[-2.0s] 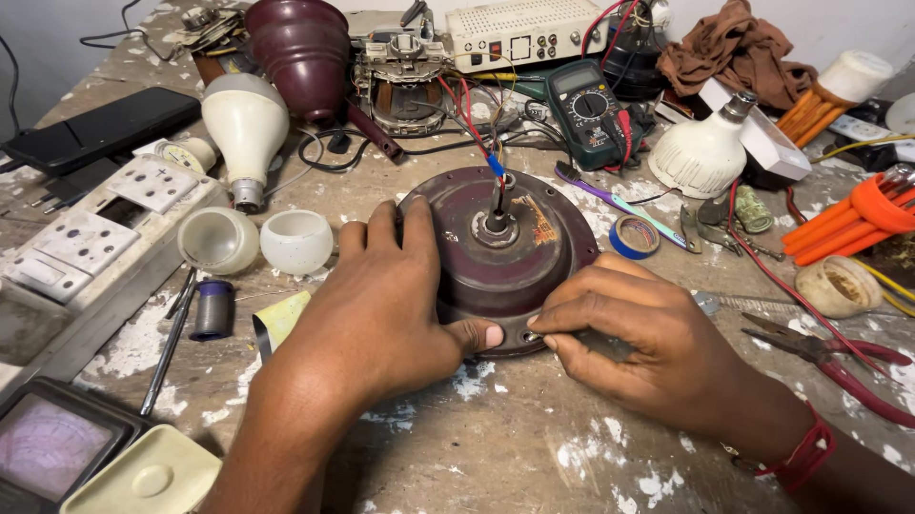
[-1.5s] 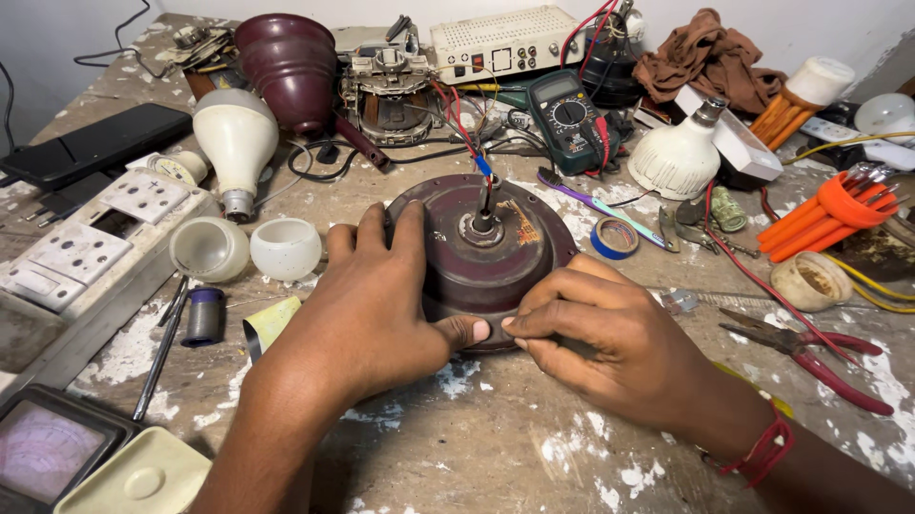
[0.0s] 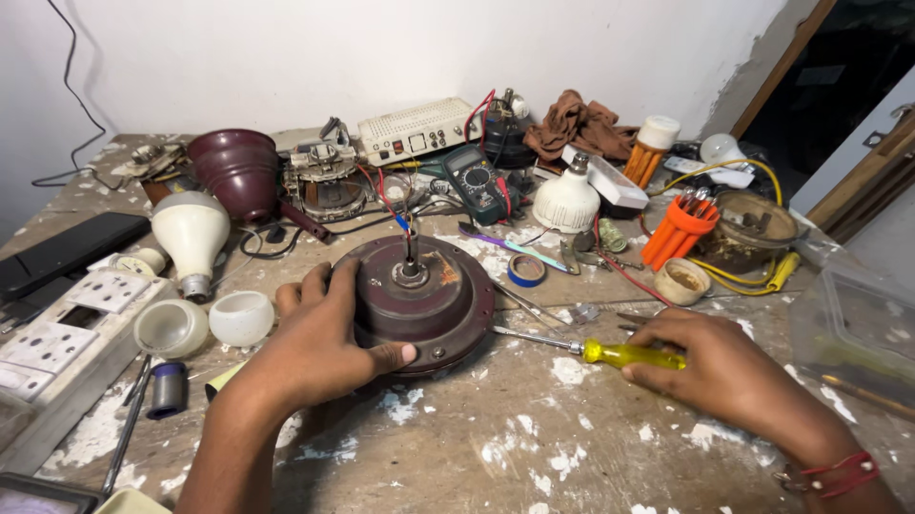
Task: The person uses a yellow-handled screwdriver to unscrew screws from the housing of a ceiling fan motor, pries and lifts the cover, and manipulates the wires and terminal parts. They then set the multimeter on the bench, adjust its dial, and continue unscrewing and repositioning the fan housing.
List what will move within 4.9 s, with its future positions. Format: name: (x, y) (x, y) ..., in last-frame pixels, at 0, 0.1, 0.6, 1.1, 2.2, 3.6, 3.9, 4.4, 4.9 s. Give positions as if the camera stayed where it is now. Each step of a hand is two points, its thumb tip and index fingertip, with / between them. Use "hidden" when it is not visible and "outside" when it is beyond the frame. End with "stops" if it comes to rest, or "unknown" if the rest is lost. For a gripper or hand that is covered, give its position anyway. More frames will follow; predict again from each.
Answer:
yellow-handled screwdriver: (600, 351) (615, 334) (577, 177) (498, 201) (514, 214) (342, 288) (342, 293) stops
left hand: (412, 363)/(345, 261) (411, 361)/(342, 261) (407, 363)/(341, 266) (410, 361)/(340, 257) (411, 365)/(339, 262) (386, 304)/(342, 272) (392, 306)/(348, 288) (383, 311)/(340, 294) (379, 319)/(343, 313)
right hand: (630, 375)/(640, 350) (646, 353)/(648, 340) (604, 139)/(615, 100) (524, 140)/(520, 68) (527, 157)/(516, 109) (444, 356)/(435, 352) (441, 346)/(435, 328) (440, 362)/(436, 350) (446, 362)/(437, 354)

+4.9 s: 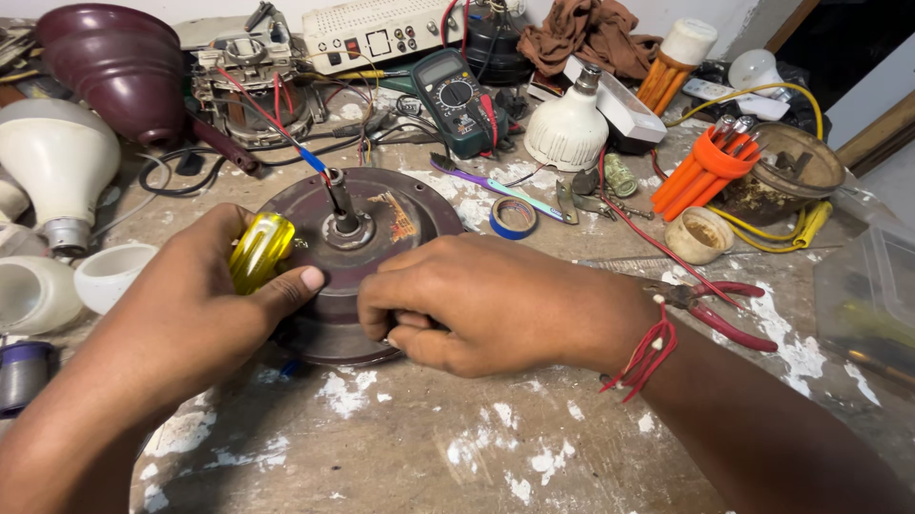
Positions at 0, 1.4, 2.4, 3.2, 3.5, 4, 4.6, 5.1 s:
yellow-handled screwdriver: (257, 260) (278, 249) (345, 269) (481, 123) (462, 148) (474, 118) (466, 158) (437, 165)
maroon ceiling fan motor housing: (349, 263) (364, 257) (347, 260) (347, 260) (347, 260) (349, 260) (365, 251) (371, 249)
left hand: (319, 279)/(274, 270) (335, 262)/(280, 241) (268, 161)/(332, 169) (276, 192)/(196, 183) (331, 235)/(262, 173) (351, 296)/(298, 182) (367, 296)/(308, 164) (380, 303)/(304, 166)
right hand: (402, 343)/(391, 331) (403, 341)/(409, 311) (333, 294)/(355, 206) (461, 111)/(477, 42) (453, 124)/(456, 38) (483, 75)/outside (485, 117)/(443, 19) (457, 127)/(425, 34)

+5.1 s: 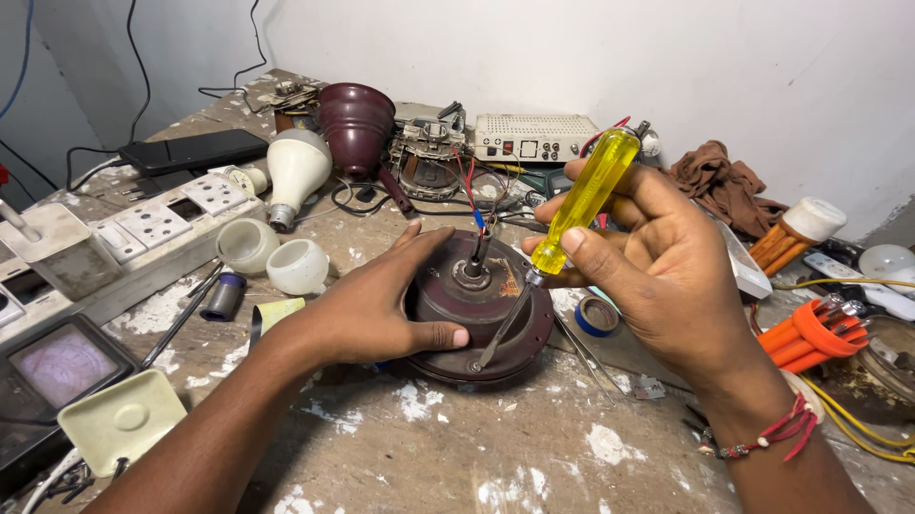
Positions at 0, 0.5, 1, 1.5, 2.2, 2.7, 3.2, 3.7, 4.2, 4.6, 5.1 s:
yellow-handled screwdriver: (549, 257) (541, 255) (535, 268) (537, 285) (543, 305) (544, 300) (539, 302) (545, 303) (545, 308) (533, 311) (536, 310)
small metal screw: (475, 367) (475, 367) (476, 369) (478, 378) (475, 381) stops
right hand: (574, 236)/(571, 168) (561, 236)/(566, 175) (532, 254)/(581, 166) (569, 250)/(579, 157) (557, 280)/(592, 192) (574, 281)/(568, 171) (537, 287)/(561, 184) (547, 283)/(571, 192) (555, 298)/(571, 190) (538, 296)/(591, 191) (565, 291)/(584, 189)

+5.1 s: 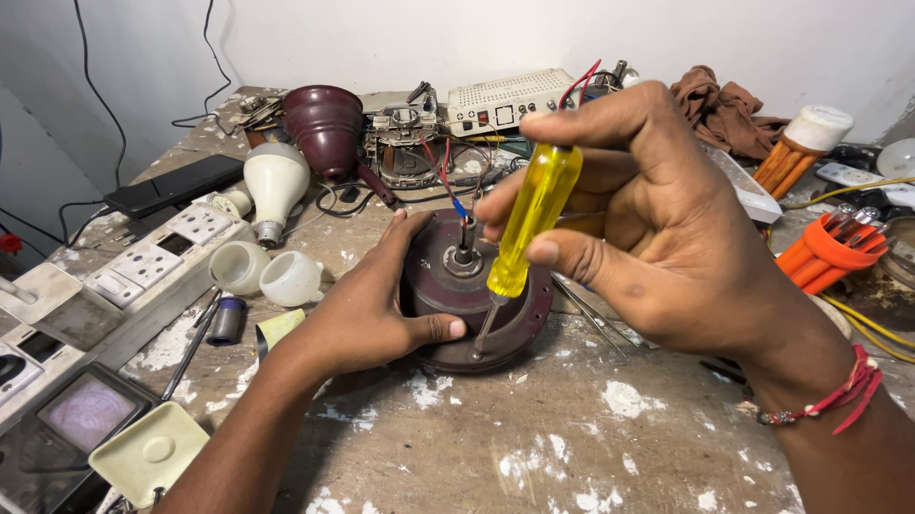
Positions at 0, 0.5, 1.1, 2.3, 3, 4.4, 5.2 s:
yellow-handled screwdriver: (509, 274) (521, 240) (522, 250) (495, 288) (513, 291) (506, 295) (499, 287)
right hand: (537, 249)/(533, 140) (539, 202)/(554, 87) (547, 212)/(554, 97) (490, 284)/(479, 151) (503, 283)/(488, 183) (490, 277)/(472, 156) (465, 274)/(467, 128)

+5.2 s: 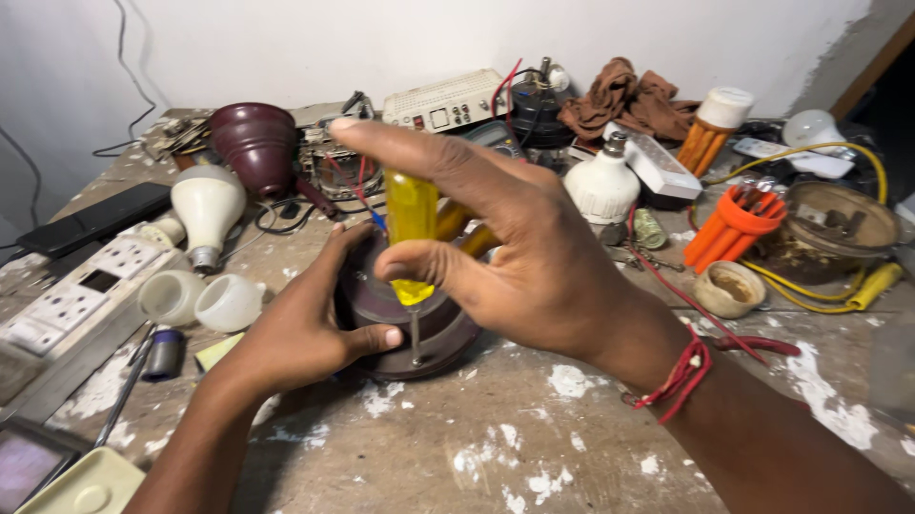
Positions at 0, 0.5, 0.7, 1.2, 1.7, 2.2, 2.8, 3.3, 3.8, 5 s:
yellow-handled screwdriver: (413, 283) (410, 286) (410, 283) (434, 271) (425, 271) (436, 281) (434, 268) (452, 234) (450, 240) (426, 298)
maroon ceiling fan motor housing: (397, 300) (403, 296) (401, 296) (407, 295) (412, 287) (414, 286) (413, 281) (413, 281) (413, 282) (412, 289)
small metal screw: (416, 363) (416, 363) (419, 362) (424, 356) (432, 344) (436, 349) (438, 337) (444, 332) (442, 336) (449, 350)
left hand: (400, 342)/(368, 219) (403, 338)/(356, 214) (407, 336)/(365, 217) (409, 333)/(367, 214) (413, 328)/(369, 213) (418, 331)/(373, 218) (416, 326)/(372, 221) (420, 318)/(372, 221) (421, 321)/(372, 221) (417, 333)/(371, 224)
right hand: (381, 274)/(360, 133) (415, 259)/(365, 163) (395, 269)/(370, 165) (440, 263)/(392, 143) (472, 221)/(432, 161) (460, 235)/(458, 165) (472, 207)/(437, 105) (476, 156)/(459, 45) (477, 160)/(472, 60) (458, 279)/(420, 223)

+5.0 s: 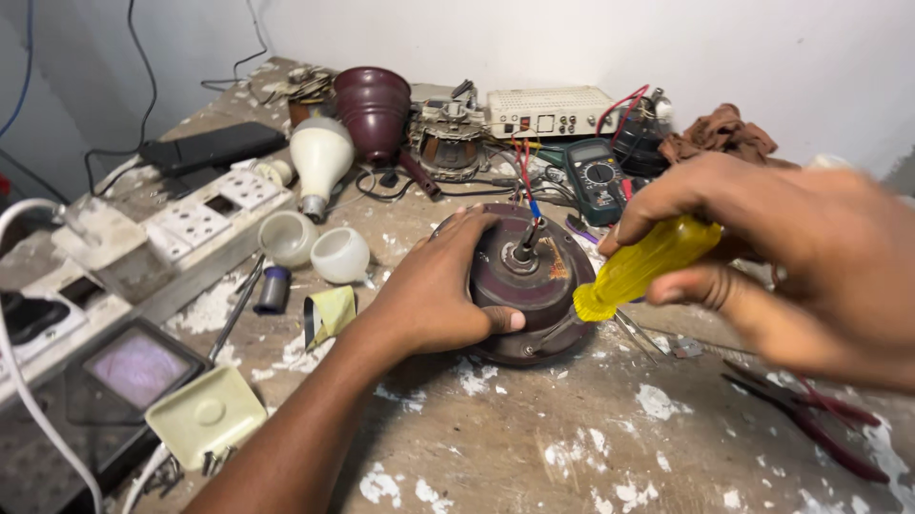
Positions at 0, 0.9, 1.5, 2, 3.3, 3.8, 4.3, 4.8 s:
yellow-handled screwdriver: (600, 297) (581, 293) (600, 288) (579, 285) (575, 321) (664, 316) (732, 319) (735, 317)
small metal screw: (532, 350) (543, 366) (539, 366) (523, 366) (508, 364) (520, 358) (578, 344) (578, 346)
left hand: (518, 327)/(488, 213) (500, 343)/(492, 213) (500, 343)/(490, 218) (501, 346)/(486, 214) (491, 338)/(485, 224) (498, 333)/(488, 221) (511, 326)/(488, 216) (510, 328)/(486, 215)
right hand: (640, 286)/(615, 226) (664, 276)/(594, 250) (662, 299)/(641, 267) (654, 293)/(607, 267) (656, 308)/(623, 277) (673, 343)/(655, 299) (766, 332)/(743, 289) (788, 337)/(751, 292)

